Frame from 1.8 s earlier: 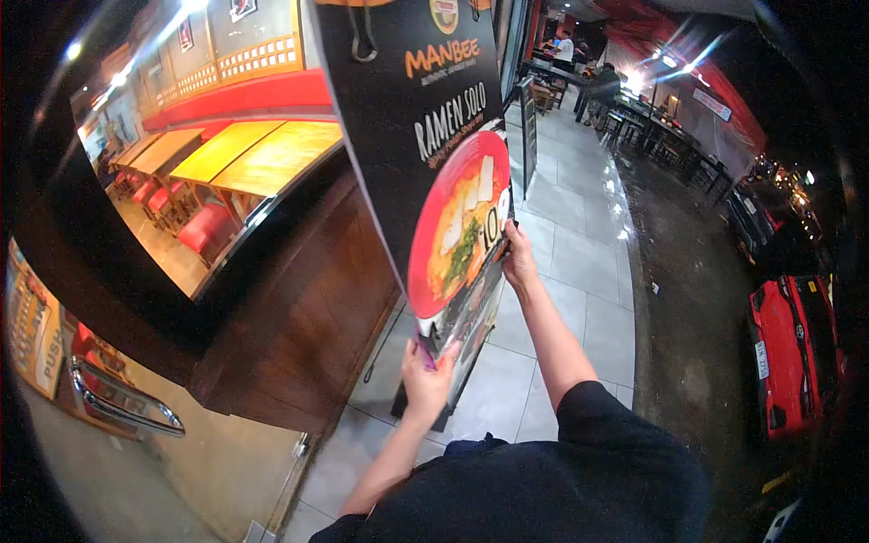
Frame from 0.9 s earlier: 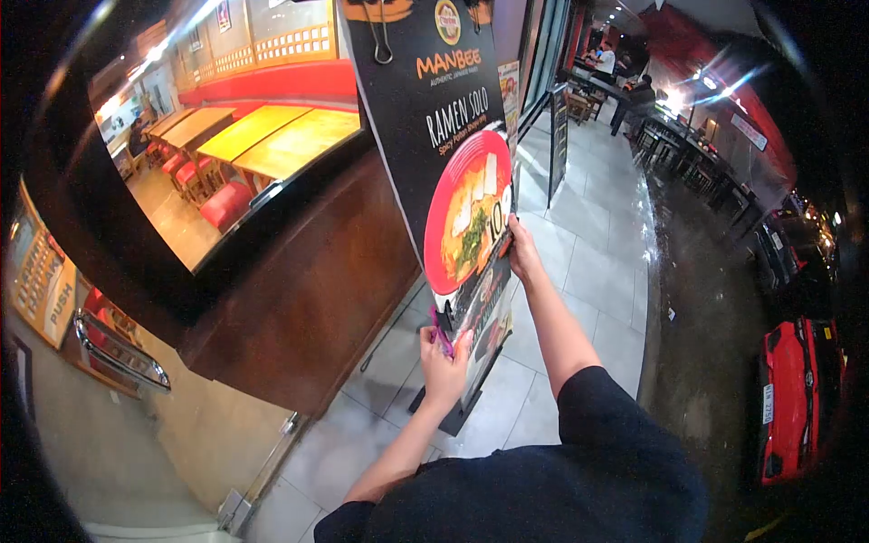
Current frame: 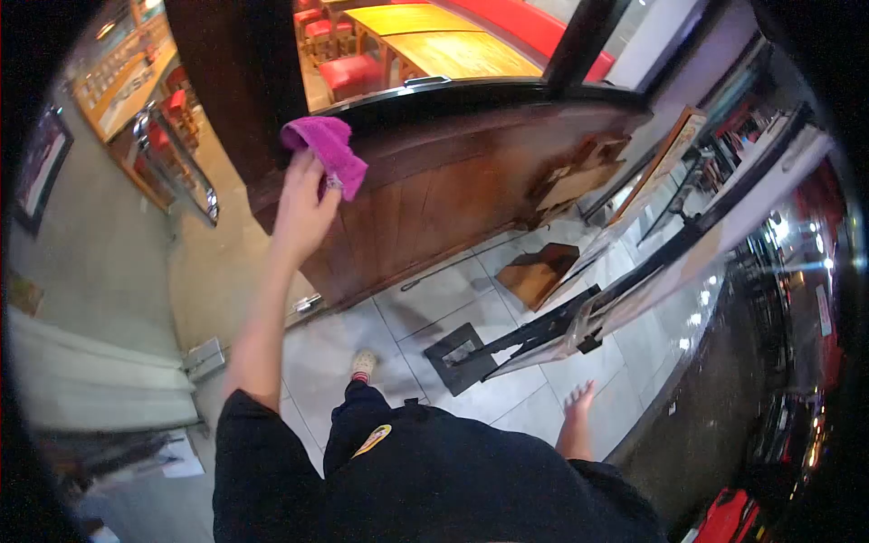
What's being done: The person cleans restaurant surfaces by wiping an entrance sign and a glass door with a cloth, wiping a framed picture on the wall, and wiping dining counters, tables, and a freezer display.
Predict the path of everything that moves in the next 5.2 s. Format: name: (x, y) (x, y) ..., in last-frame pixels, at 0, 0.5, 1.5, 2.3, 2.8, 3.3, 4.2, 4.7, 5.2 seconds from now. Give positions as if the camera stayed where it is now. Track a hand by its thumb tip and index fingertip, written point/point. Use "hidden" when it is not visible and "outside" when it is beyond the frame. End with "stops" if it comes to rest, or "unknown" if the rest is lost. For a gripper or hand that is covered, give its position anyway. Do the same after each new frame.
magenta cleaning cloth: (327, 152) (464, 125) (324, 298) (329, 329) (344, 326) (436, 281) (548, 170) (556, 113) (340, 152)
left hand: (331, 178)/(329, 148) (474, 135)/(474, 119) (343, 205)/(344, 204) (349, 339)/(349, 335) (350, 332)/(352, 331) (411, 316)/(424, 289) (386, 269)/(395, 266) (393, 262)/(405, 256) (367, 243)/(380, 245)
right hand: (594, 379)/(588, 380) (462, 421)/(461, 426) (340, 210)/(329, 212) (382, 341)/(381, 339) (389, 346)/(387, 345) (445, 286)/(436, 284) (561, 173)/(564, 178) (562, 111)/(569, 116) (303, 183)/(304, 173)

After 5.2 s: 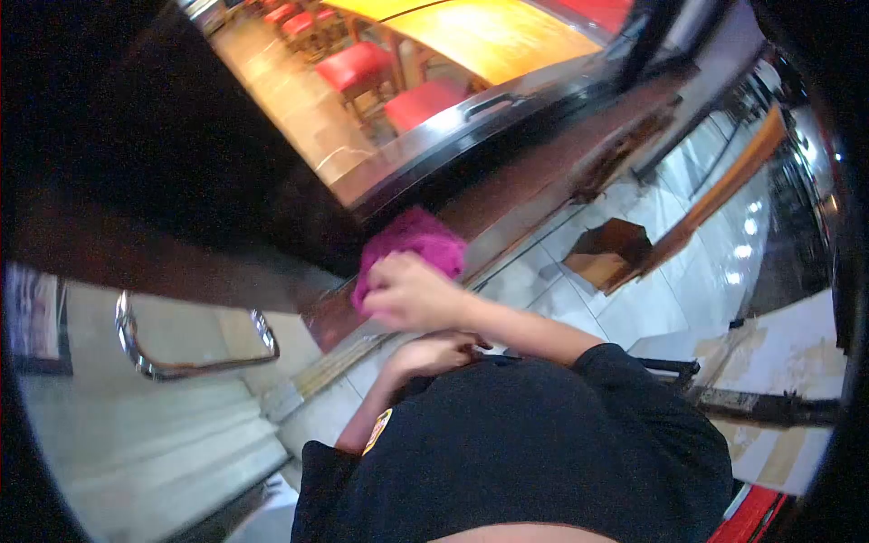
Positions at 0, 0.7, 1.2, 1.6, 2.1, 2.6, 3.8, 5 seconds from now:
magenta cleaning cloth: (410, 254) (360, 381) (244, 411) (230, 341) (178, 312) (218, 424) (136, 224) (140, 132)
glass door with chrome handle: (163, 387) (163, 387) (163, 387) (163, 387) (163, 387) (113, 364) (85, 224) (51, 310)
left hand: (472, 361)/(484, 349) (376, 431)/(390, 413) (263, 441)/(252, 418) (240, 336)/(230, 332) (176, 322)/(165, 323) (243, 428)/(225, 419) (144, 225)/(152, 213) (137, 129)/(136, 132)
right hand: (379, 320)/(374, 304) (384, 424)/(375, 418) (340, 434)/(323, 425) (377, 398)/(369, 394) (261, 391)/(251, 378) (185, 330)/(193, 322) (121, 191)/(122, 187) (131, 128)/(131, 133)

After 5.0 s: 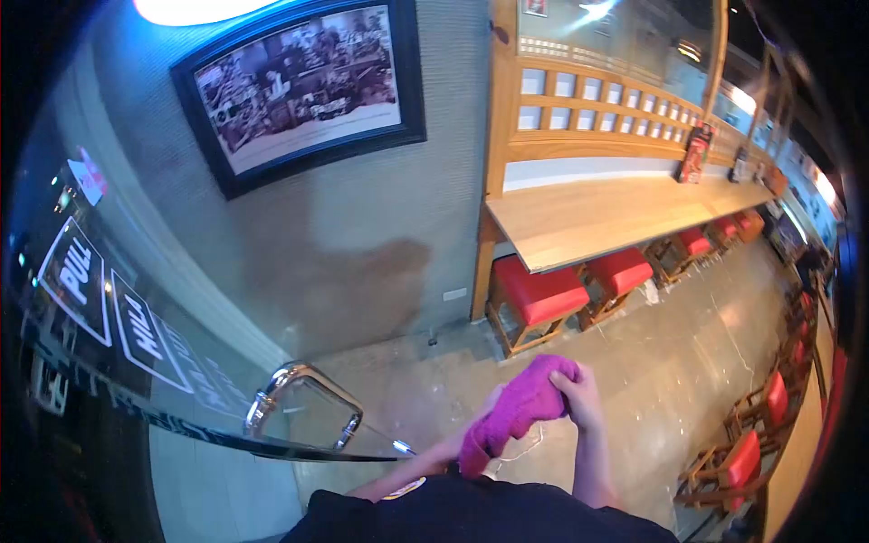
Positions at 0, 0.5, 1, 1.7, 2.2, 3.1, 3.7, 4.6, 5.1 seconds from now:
magenta cleaning cloth: (521, 407) (377, 218) (379, 11) (287, 45) (231, 103) (395, 113) (268, 172) (258, 42) (181, 49)
left hand: (508, 425)/(523, 400) (388, 220)/(378, 199) (409, 7)/outside (303, 24)/(289, 12) (239, 99)/(231, 85) (414, 119)/(404, 101) (282, 162)/(263, 156) (266, 30)/(258, 14) (180, 42)/(177, 36)
right hand: (547, 376)/(544, 365) (464, 272)/(470, 248) (392, 96)/(397, 80) (392, 70)/(405, 48) (402, 67)/(403, 49) (407, 66)/(409, 47) (393, 70)/(398, 50) (402, 69)/(403, 51) (300, 12)/outside

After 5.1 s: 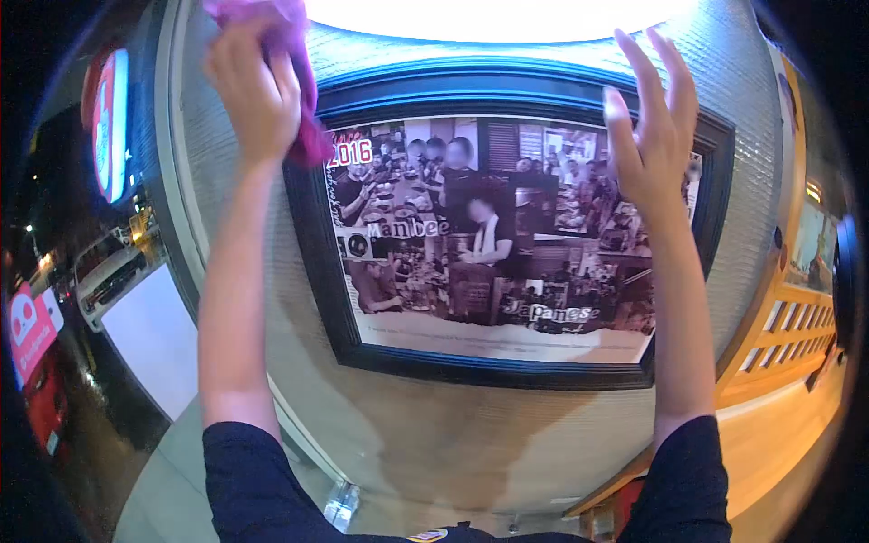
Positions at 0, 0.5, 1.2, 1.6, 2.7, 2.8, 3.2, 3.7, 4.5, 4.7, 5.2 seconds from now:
magenta cleaning cloth: (278, 61) (299, 82) (324, 107) (640, 253) (506, 345) (419, 346) (336, 215) (369, 355) (481, 369) (608, 352) (714, 180)
left hand: (280, 43)/(272, 23) (578, 46)/(594, 30) (340, 51)/(336, 28) (644, 265)/(638, 220) (530, 360)/(525, 323) (446, 352)/(429, 327) (328, 155)/(305, 125) (403, 364)/(384, 341) (496, 384)/(508, 375) (618, 369)/(635, 355) (738, 193)/(746, 164)
right hand: (614, 94)/(614, 35) (591, 70)/(594, 37) (579, 65)/(593, 33) (565, 173)/(556, 109) (605, 272)/(601, 237) (602, 272)/(600, 236) (596, 268)/(598, 232) (651, 320)/(669, 288) (643, 367)/(669, 336) (654, 377)/(672, 350) (650, 376)/(669, 360)

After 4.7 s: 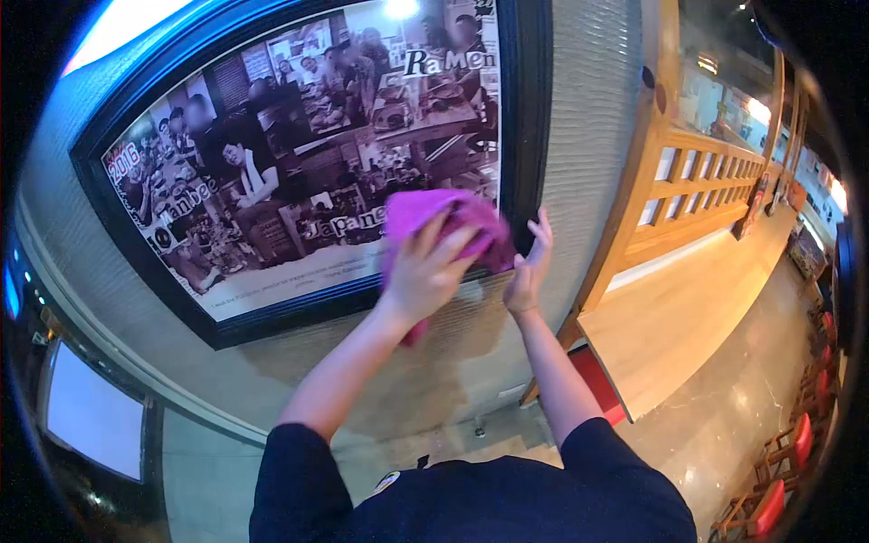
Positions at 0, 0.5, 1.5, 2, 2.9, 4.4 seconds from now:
magenta cleaning cloth: (443, 242) (524, 19) (243, 325) (443, 276) (149, 232) (296, 313)
left hand: (464, 257)/(477, 236) (563, 25)/outside (263, 313)/(228, 309) (452, 295)/(462, 263) (157, 195)/(123, 172) (318, 307)/(284, 280)
right hand: (517, 253)/(532, 218) (513, 253)/(534, 230) (491, 224)/(537, 192) (527, 233)/(540, 200) (163, 509)/(157, 503) (571, 410)/(571, 388)

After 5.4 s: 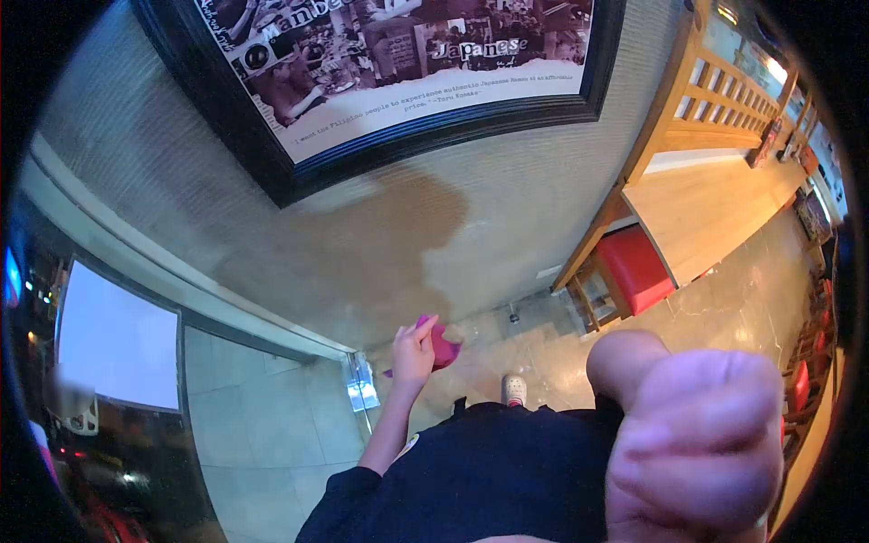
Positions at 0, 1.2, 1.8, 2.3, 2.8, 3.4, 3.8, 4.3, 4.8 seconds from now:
magenta cleaning cloth: (434, 348) (546, 286) (573, 141) outside outside (316, 88) (468, 84) (562, 122) (365, 175)
left hand: (430, 331)/(436, 317) (566, 328)/(600, 311) (226, 37)/(196, 19) (226, 35)/(193, 19) (205, 55)/(172, 49) (190, 72)/(173, 65) (203, 67)/(184, 60) (202, 70)/(183, 63) (198, 75)/(180, 63)
right hand: (476, 539)/(464, 538) (534, 286)/(530, 279) (554, 131)/(577, 108) outside outside (269, 106)/(263, 59) (435, 75)/(438, 60) (535, 109)/(542, 103) (346, 199)/(351, 176)

